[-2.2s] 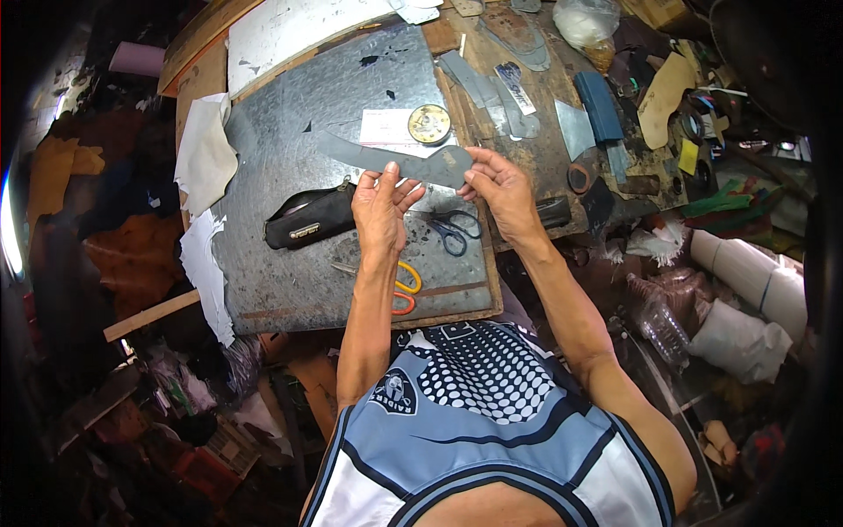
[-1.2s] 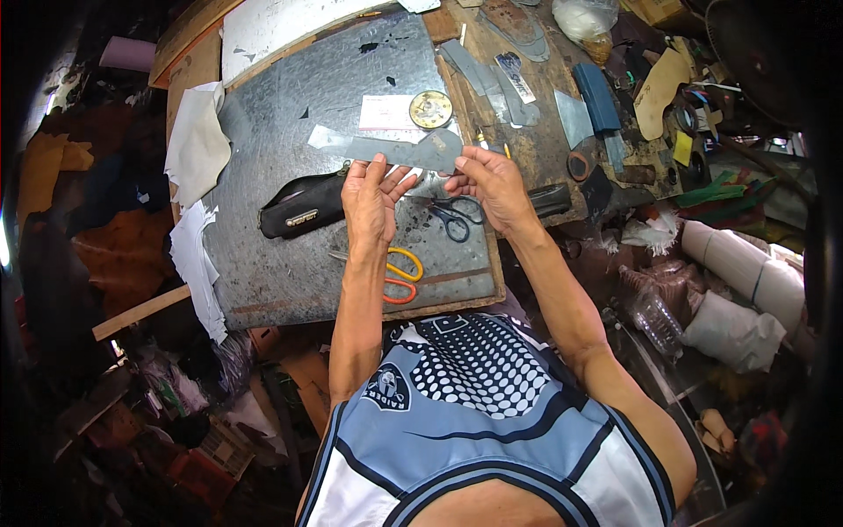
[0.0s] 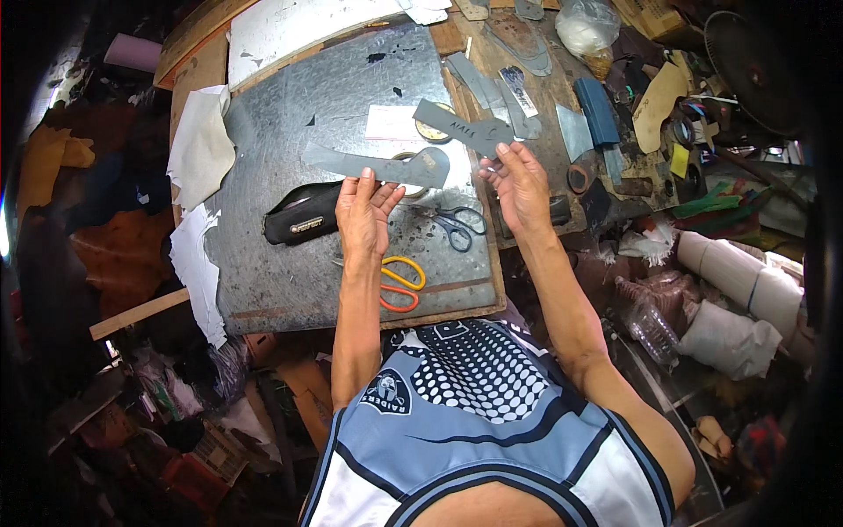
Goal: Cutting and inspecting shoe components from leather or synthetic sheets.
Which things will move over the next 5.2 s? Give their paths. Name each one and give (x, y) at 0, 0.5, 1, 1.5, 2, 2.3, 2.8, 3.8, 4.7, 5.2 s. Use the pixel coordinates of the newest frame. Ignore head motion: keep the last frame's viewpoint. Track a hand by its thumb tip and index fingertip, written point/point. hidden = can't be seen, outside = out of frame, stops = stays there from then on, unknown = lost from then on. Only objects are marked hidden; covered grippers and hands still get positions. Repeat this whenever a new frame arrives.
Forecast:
grey curved shoe template with black lettering: (462, 128) (453, 172) (413, 177) (419, 170) (547, 90) (559, 99) (554, 88) stops
small blue-and-white patterned strip: (518, 90) (518, 90) (518, 90) (518, 90) (518, 90) (518, 90) (518, 90) (513, 75) (470, 73) (483, 84)
left hand: (367, 171)/(372, 166) (372, 171)/(367, 168) (396, 186)/(394, 172) (413, 178)/(418, 173) (362, 126)/(345, 118) (352, 103)/(333, 100) unknown
right hand: (503, 148)/(498, 148) (504, 164)/(496, 159) (476, 181)/(471, 175) (484, 190)/(478, 181) (569, 136)/(567, 134) (571, 127)/(571, 126) (542, 151)/(548, 143) (509, 100)/(522, 83) (472, 92)/(483, 75) (470, 20)/(475, 13)

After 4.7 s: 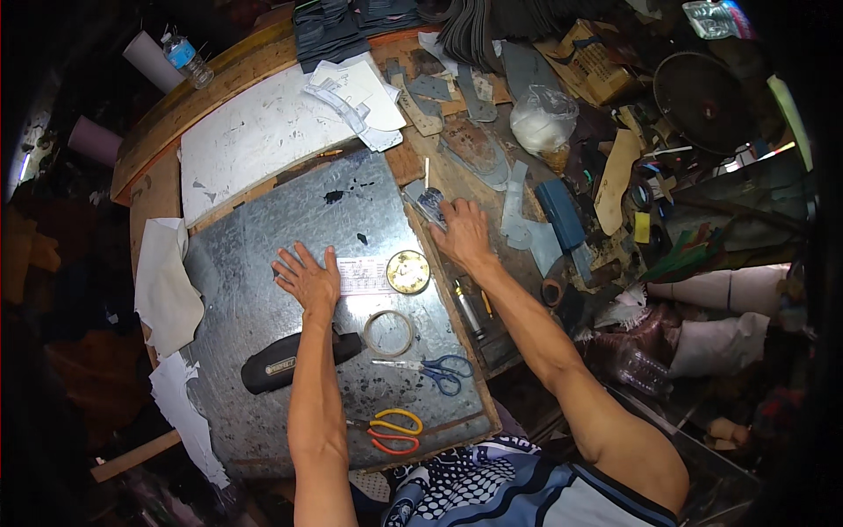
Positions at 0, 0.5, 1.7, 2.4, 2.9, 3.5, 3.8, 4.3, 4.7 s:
small blue-and-white patterned strip: (433, 206) (449, 217) stops
long curved template, grey on one side and tan with writing on the other: (412, 107) (408, 101) (573, 195) (342, 482) (349, 473) (356, 479) (349, 488) (328, 488) (323, 478)
right hand: (436, 222)/(445, 201) (423, 132)/(427, 121) (593, 227)/(592, 205) (399, 470)/(395, 456) (387, 473)/(381, 461) (398, 468)/(390, 477) (395, 473)/(386, 471) (382, 476)/(368, 470) (377, 475)/(367, 473)

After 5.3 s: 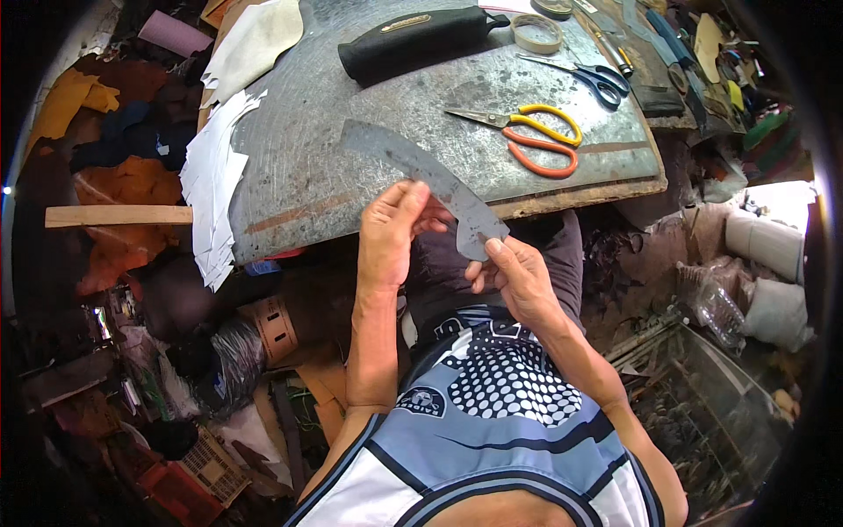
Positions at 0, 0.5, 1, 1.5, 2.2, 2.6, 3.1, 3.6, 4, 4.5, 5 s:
long curved template, grey on one side and tan with writing on the other: (429, 174) (445, 175) (382, 159) (380, 167) (395, 168) (401, 175) (405, 184) (397, 179) (363, 181) (389, 206) (405, 195)
left hand: (417, 185)/(434, 193) (435, 193)/(444, 201) (390, 177)/(391, 177) (393, 184)/(395, 183) (404, 194)/(391, 172) (400, 192)/(391, 169) (387, 187)/(395, 166) (385, 190)/(384, 160) (364, 192)/(359, 178) (378, 215)/(375, 194) (416, 196)/(413, 170)
right hand: (495, 242)/(474, 253) (495, 247)/(465, 241) (491, 238)/(482, 215) (455, 234)/(462, 179) (475, 213)/(440, 226) (475, 213)/(440, 225) (475, 219)/(438, 232) (471, 224)/(442, 228) (472, 228)/(448, 228) (470, 223)/(487, 178) (494, 204)/(523, 186)

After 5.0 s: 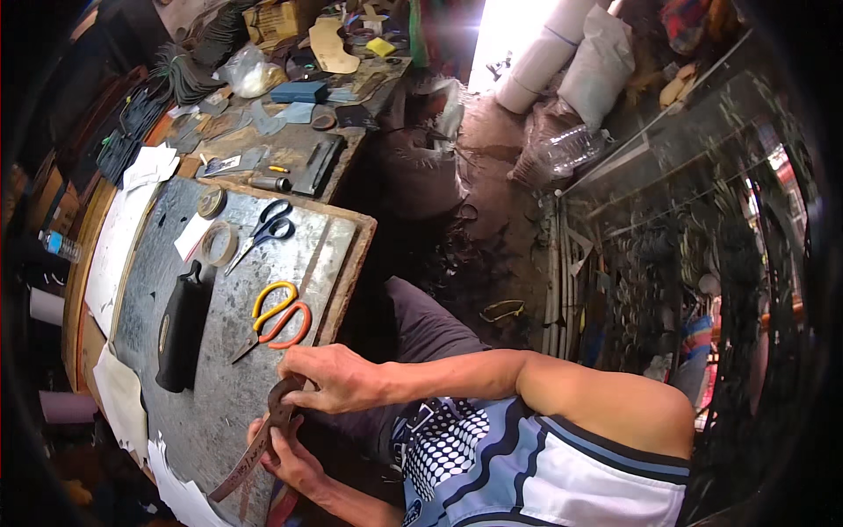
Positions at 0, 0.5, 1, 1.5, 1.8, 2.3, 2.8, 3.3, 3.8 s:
long curved template, grey on one side and tan with writing on the other: (259, 445) (274, 439) (287, 415) (271, 409) (288, 427) (267, 422) (250, 395) (257, 395) (266, 408)
left hand: (271, 433)/(256, 420) (286, 414)/(273, 402) (305, 379)/(295, 367) (294, 390)/(284, 371) (303, 393)/(292, 381) (291, 402)/(268, 385) (279, 406)/(293, 408) (268, 410)/(285, 413) (288, 432)/(276, 398)
right hand: (294, 401)/(291, 376) (308, 386)/(308, 364) (329, 348)/(334, 343) (323, 364)/(306, 340) (323, 375)/(321, 364) (322, 389)/(295, 353) (319, 381)/(322, 391) (333, 390)/(339, 399) (335, 407)/(346, 420)

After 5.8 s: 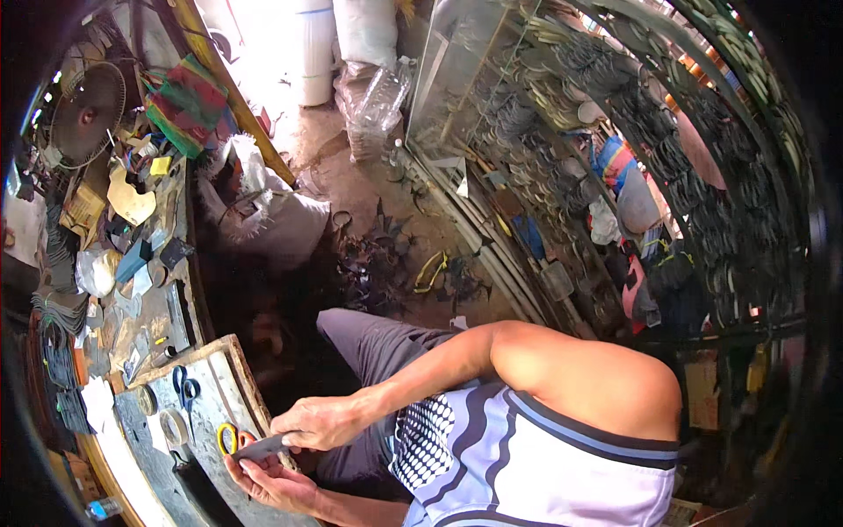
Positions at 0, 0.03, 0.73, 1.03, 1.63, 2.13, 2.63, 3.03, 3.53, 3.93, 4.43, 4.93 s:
long curved template, grey on one side and tan with writing on the other: (261, 448) (263, 449) (267, 460) (263, 465) (267, 477) (267, 477) (266, 483) (260, 487) (246, 493) (279, 520) (286, 467) (282, 494)
left hand: (242, 465)/(227, 452) (241, 465)/(227, 452) (249, 467)/(232, 456) (258, 468)/(236, 459) (267, 484)/(241, 468) (260, 489)/(243, 462) (255, 489)/(239, 466) (244, 491)/(226, 469) (254, 494)/(226, 487) outside (267, 516)/(268, 503) (266, 526)/(258, 497)
right hand: (292, 443)/(286, 442) (290, 443)/(286, 442) (299, 459)/(273, 455) (307, 464)/(267, 459) (319, 482)/(272, 479) (315, 478)/(271, 481) (312, 480)/(273, 483) (307, 480)/(265, 478) (294, 488)/(261, 484) (298, 499)/(273, 496) (307, 439)/(310, 443) (292, 462)/(298, 473)

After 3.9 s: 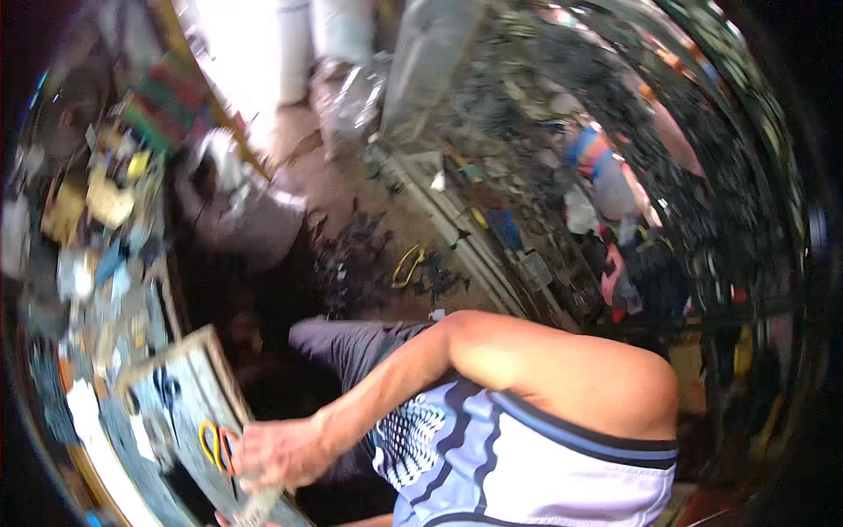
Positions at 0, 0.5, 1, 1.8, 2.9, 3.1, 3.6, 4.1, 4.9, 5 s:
long curved template, grey on one side and tan with writing on the other: (258, 506) (266, 450) (261, 478) (258, 513) (233, 483) (236, 482) (240, 482) (249, 486) (243, 479) (244, 477)
left hand: outside/(209, 518) (246, 501)/(248, 488) (245, 513)/(237, 482) outside/(249, 506) (269, 464)/(270, 453) (275, 457)/(280, 448) (276, 456)/(295, 459) (272, 460)/(285, 456) (267, 459)/(281, 457) (267, 456)/(279, 455)
right hand: (278, 484)/(252, 480) (288, 420)/(291, 425) (272, 444)/(278, 455) (317, 479)/(268, 465) (299, 455)/(242, 440) (294, 451)/(240, 441) (295, 450)/(244, 443) (295, 452)/(241, 444) (289, 454)/(242, 442) (276, 443)/(257, 436)

